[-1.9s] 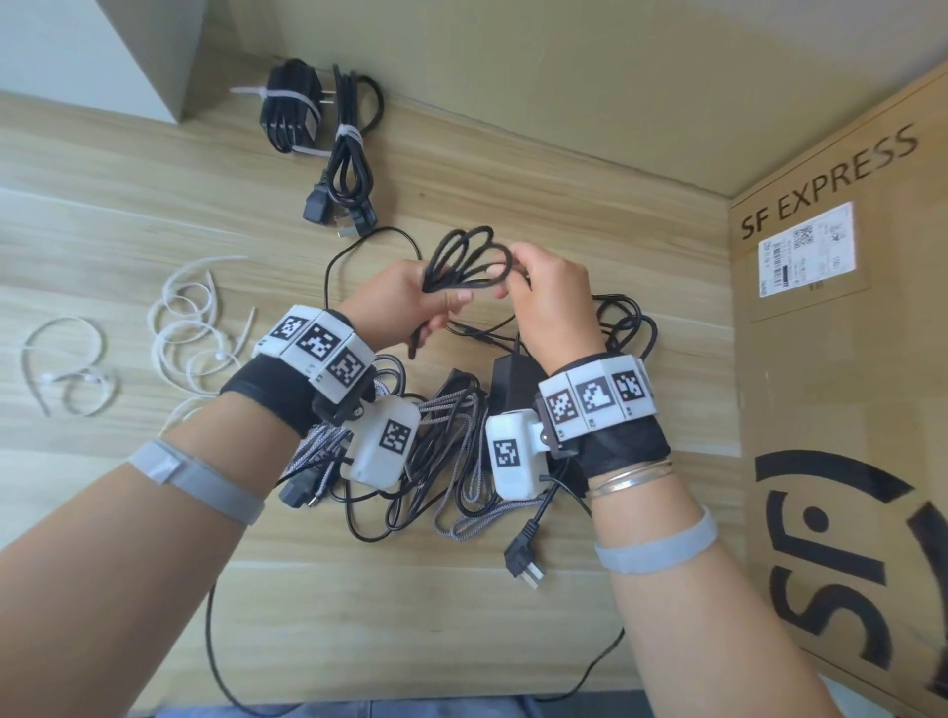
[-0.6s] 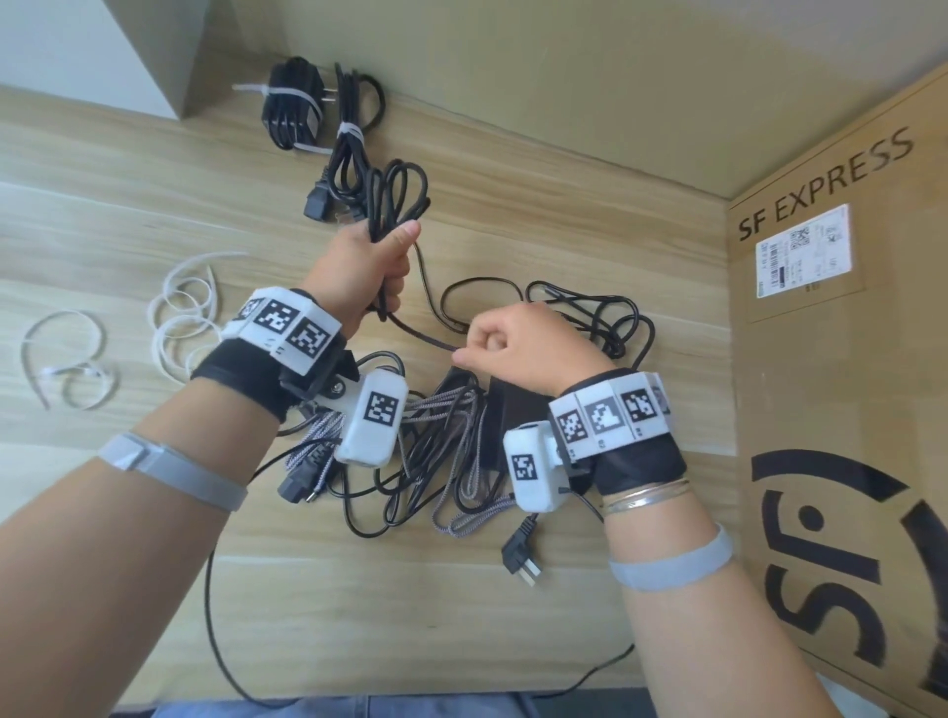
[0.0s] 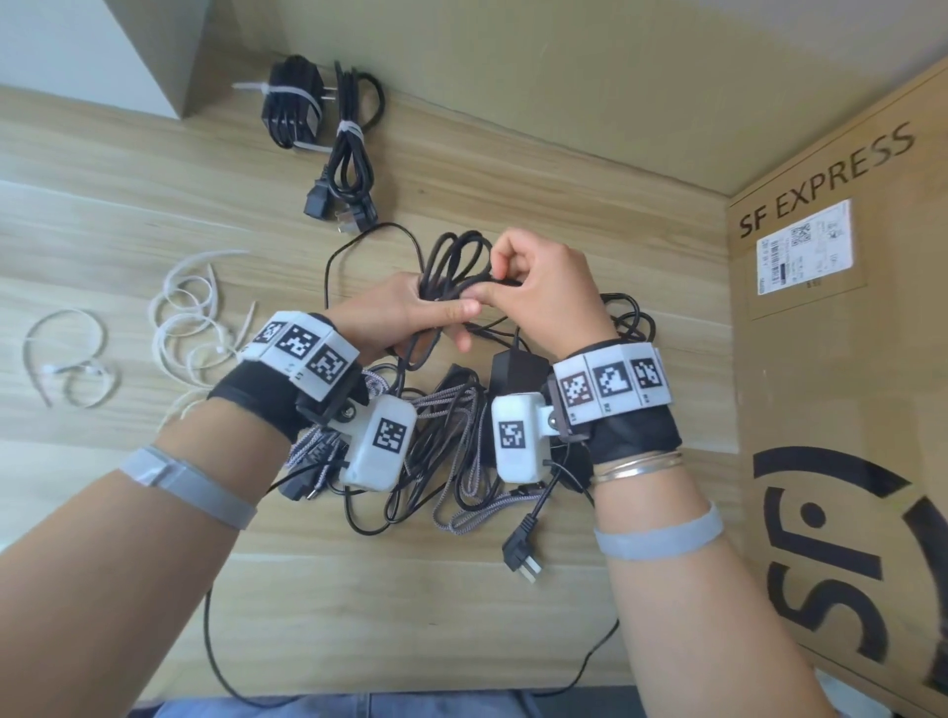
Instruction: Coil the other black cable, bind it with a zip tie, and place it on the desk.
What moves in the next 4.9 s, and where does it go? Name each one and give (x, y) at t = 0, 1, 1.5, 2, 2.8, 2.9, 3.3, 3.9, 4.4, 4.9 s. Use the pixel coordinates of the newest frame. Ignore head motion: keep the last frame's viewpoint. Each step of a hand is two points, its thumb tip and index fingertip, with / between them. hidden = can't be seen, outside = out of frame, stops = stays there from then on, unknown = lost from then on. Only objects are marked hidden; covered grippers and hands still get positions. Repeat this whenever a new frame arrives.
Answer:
thin black cable: (447, 281) (431, 252) (389, 228) (401, 218) (435, 269) (423, 263) (407, 265) (313, 255) (191, 243) (158, 263)
left hand: (497, 310)/(471, 316) (479, 249)/(460, 288) (420, 224)/(422, 252) (436, 225)/(434, 248) (457, 282)/(459, 301) (444, 272)/(446, 293) (467, 289)/(435, 288) (344, 267)/(327, 306) (229, 254)/(200, 283) (200, 272)/(169, 305)
right hand: (460, 292)/(501, 282) (456, 270)/(451, 283) (443, 291)/(456, 302) (449, 298)/(466, 305) (483, 240)/(487, 267) (498, 246)/(488, 266) (436, 272)/(443, 274) (326, 258)/(339, 263) (252, 287)/(249, 294) (220, 351)/(226, 345)

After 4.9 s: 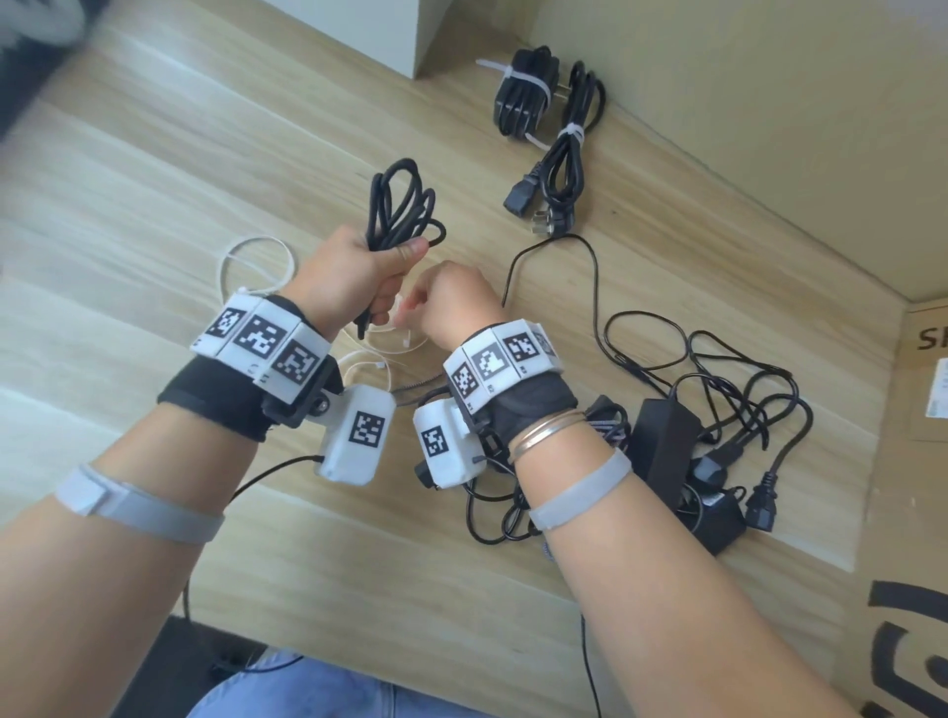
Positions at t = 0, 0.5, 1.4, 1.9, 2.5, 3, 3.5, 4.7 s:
thin black cable: (397, 225) (433, 229) (605, 330) (561, 254) (564, 273) (551, 272) (578, 286) (583, 282)
white zip tie: hidden hidden hidden (603, 307) (611, 334) (613, 316) (632, 315) (574, 286)
left hand: (424, 243)/(397, 269) (462, 251)/(434, 280) (633, 373)/(600, 378) (596, 237)/(575, 282) (589, 271)/(587, 300) (571, 267)/(568, 291) (603, 306)/(584, 327) (556, 312)/(546, 311)
right hand: (393, 318)/(399, 314) (450, 281)/(456, 280) (611, 324)/(599, 341) (598, 325)/(594, 344) (627, 300)/(630, 337) (623, 294)/(633, 336) (619, 303)/(628, 353) (587, 299)/(566, 306)

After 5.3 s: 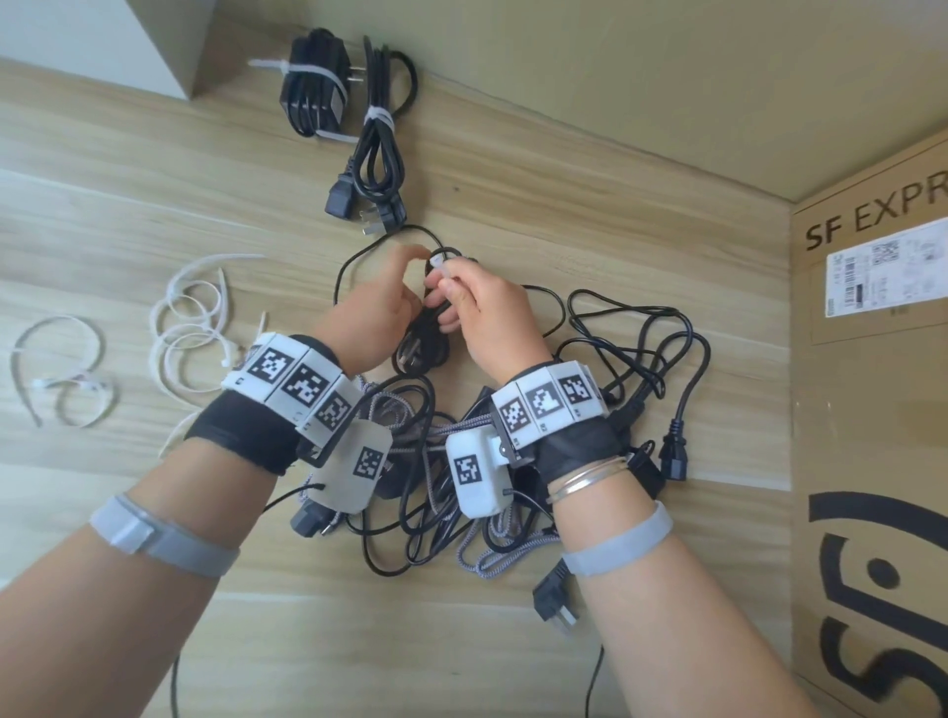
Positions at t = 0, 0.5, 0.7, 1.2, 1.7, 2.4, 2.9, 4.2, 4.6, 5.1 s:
thin black cable: (427, 323) (426, 324) (425, 324) (421, 324) (425, 319) (438, 301) (443, 292) (480, 270) (491, 285) (496, 277)
white zip tie: (437, 264) (438, 275) (439, 277) (435, 284) (431, 288) (450, 304) (441, 308) (480, 276) (494, 291) (496, 285)
left hand: (405, 298)/(427, 255) (420, 280)/(419, 299) (417, 281)/(416, 302) (408, 287)/(410, 305) (421, 285)/(421, 279) (434, 317)/(425, 310) (438, 317)/(428, 314) (462, 264)/(467, 265) (423, 287)/(451, 282) (446, 282)/(477, 279)
right hand: (451, 279)/(427, 279) (445, 280)/(438, 297) (447, 278)/(442, 297) (443, 286)/(428, 301) (441, 289)/(439, 292) (480, 277)/(475, 301) (439, 300)/(458, 329) (471, 289)/(474, 311) (490, 312)/(480, 318) (500, 303)/(481, 299)

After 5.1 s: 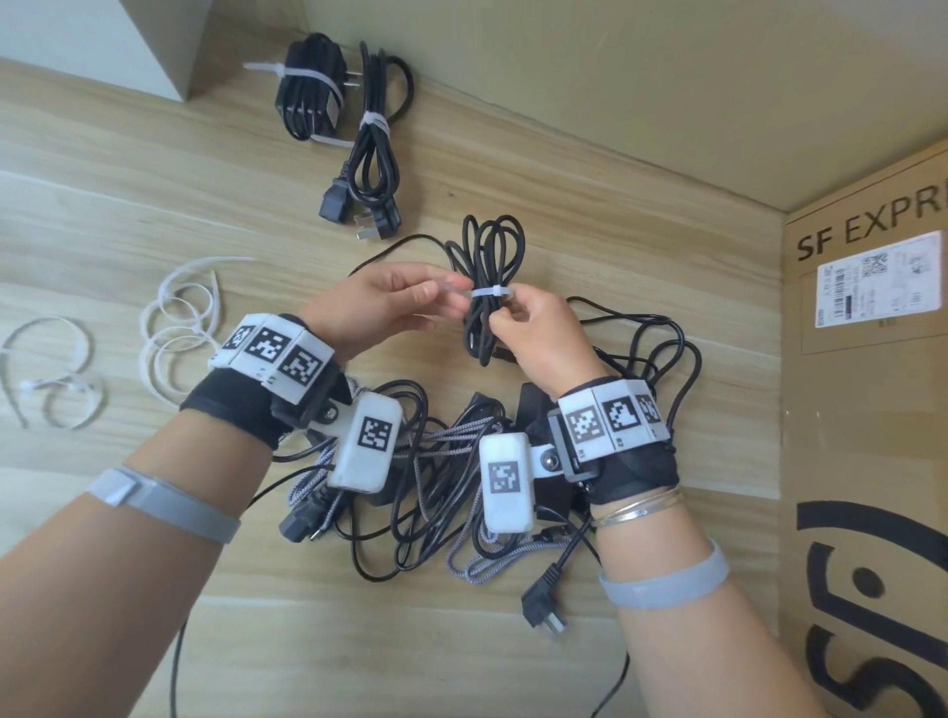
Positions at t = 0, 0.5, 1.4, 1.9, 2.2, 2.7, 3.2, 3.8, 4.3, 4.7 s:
thin black cable: (489, 284) (470, 293) (463, 309) (469, 313) (465, 313) (464, 312) (454, 302) (483, 226) (479, 164) (467, 134)
white zip tie: (489, 292) (473, 302) (463, 321) (468, 324) (466, 326) (465, 328) (458, 315) (490, 235) (480, 171) (468, 135)
left hand: (439, 288)/(470, 286) (444, 290)/(450, 315) (445, 306)/(441, 317) (451, 309)/(448, 319) (459, 318)/(438, 309) (450, 322)/(442, 328) (438, 313)/(441, 327) (475, 230)/(459, 222) (483, 181)/(471, 164) (456, 169)/(455, 124)
right hand: (493, 310)/(474, 305) (475, 320)/(450, 314) (466, 335)/(431, 328) (483, 338)/(459, 338) (483, 336)/(454, 326) (479, 335)/(453, 332) (479, 324)/(469, 279) (498, 253)/(485, 227) (486, 194)/(483, 174) (471, 170)/(473, 145)

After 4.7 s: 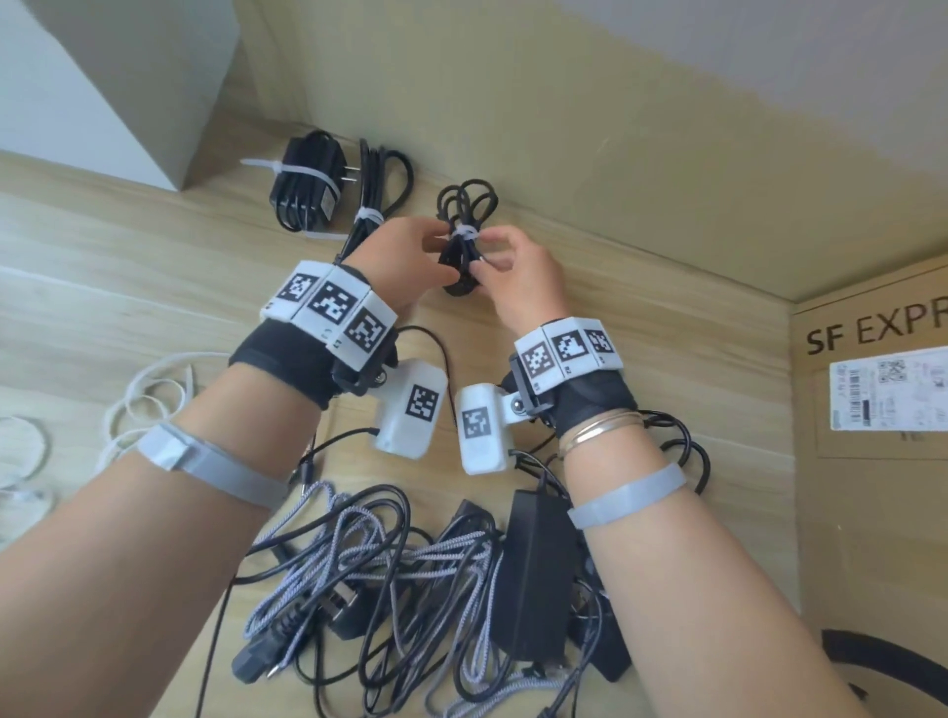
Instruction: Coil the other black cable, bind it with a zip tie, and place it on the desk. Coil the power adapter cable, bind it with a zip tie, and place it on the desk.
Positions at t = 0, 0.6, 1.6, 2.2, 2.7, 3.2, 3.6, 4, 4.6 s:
thin black cable: (464, 232) (444, 219) (447, 237) stops
white zip tie: (465, 232) (445, 225) (450, 236) stops
left hand: (450, 267)/(452, 220) (424, 236)/(429, 207) (491, 360)/(505, 345) (391, 387)/(393, 375) (342, 408)/(323, 399) (401, 366)/(405, 347) (470, 471)/(483, 422) (527, 444)/(527, 455) (497, 413)/(504, 435)
right hand: (468, 264)/(470, 239) (442, 258)/(449, 231) (484, 371)/(476, 356) (465, 419)/(454, 404) (467, 443)/(470, 415) (528, 391)/(500, 376) (535, 388)/(511, 396) (514, 387)/(510, 381) (525, 429)/(500, 425)

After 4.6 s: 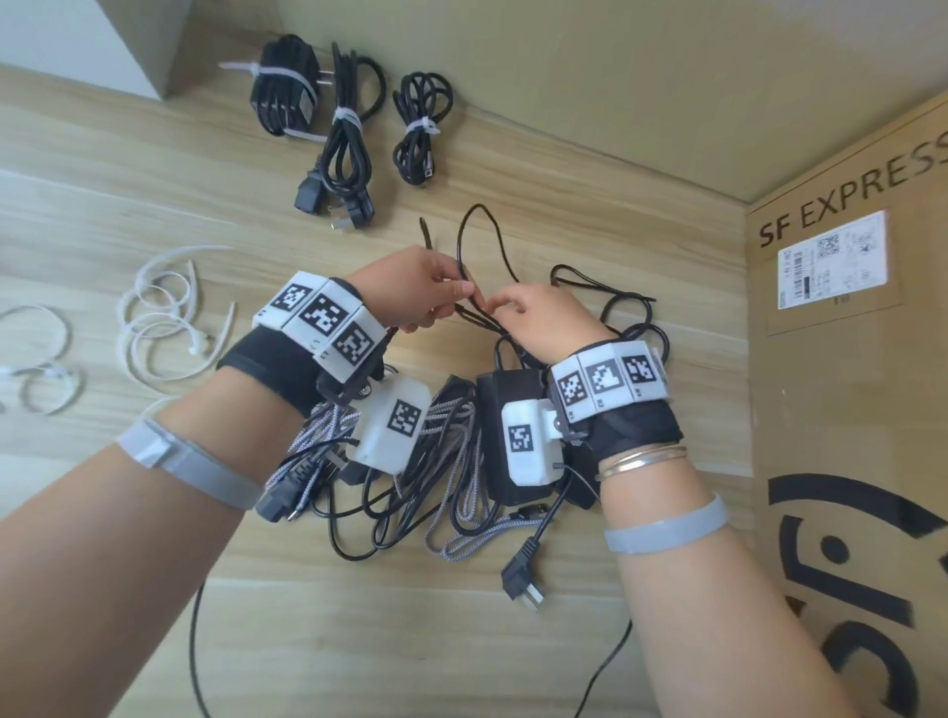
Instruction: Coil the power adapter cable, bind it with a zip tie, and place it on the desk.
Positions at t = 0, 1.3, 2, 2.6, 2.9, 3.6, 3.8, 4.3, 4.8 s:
small black power adapter with cable: (581, 480) hidden hidden (547, 384) (556, 378) (535, 345) (499, 319) (472, 335) (428, 277)
left hand: (473, 283)/(481, 306) (458, 272)/(430, 218) (473, 293)/(461, 309) (448, 275)/(470, 280) (469, 328)/(512, 328) (511, 346)/(509, 310) (514, 338)/(500, 310) (476, 340)/(475, 320) (436, 273)/(410, 248)
right hand: (500, 303)/(479, 307) (493, 326)/(489, 323) (482, 330)/(485, 328) (501, 340)/(518, 345) (507, 329)/(524, 333) (521, 271)/(534, 283) (519, 239)/(530, 253) (544, 246)/(515, 241) (496, 253)/(497, 240)

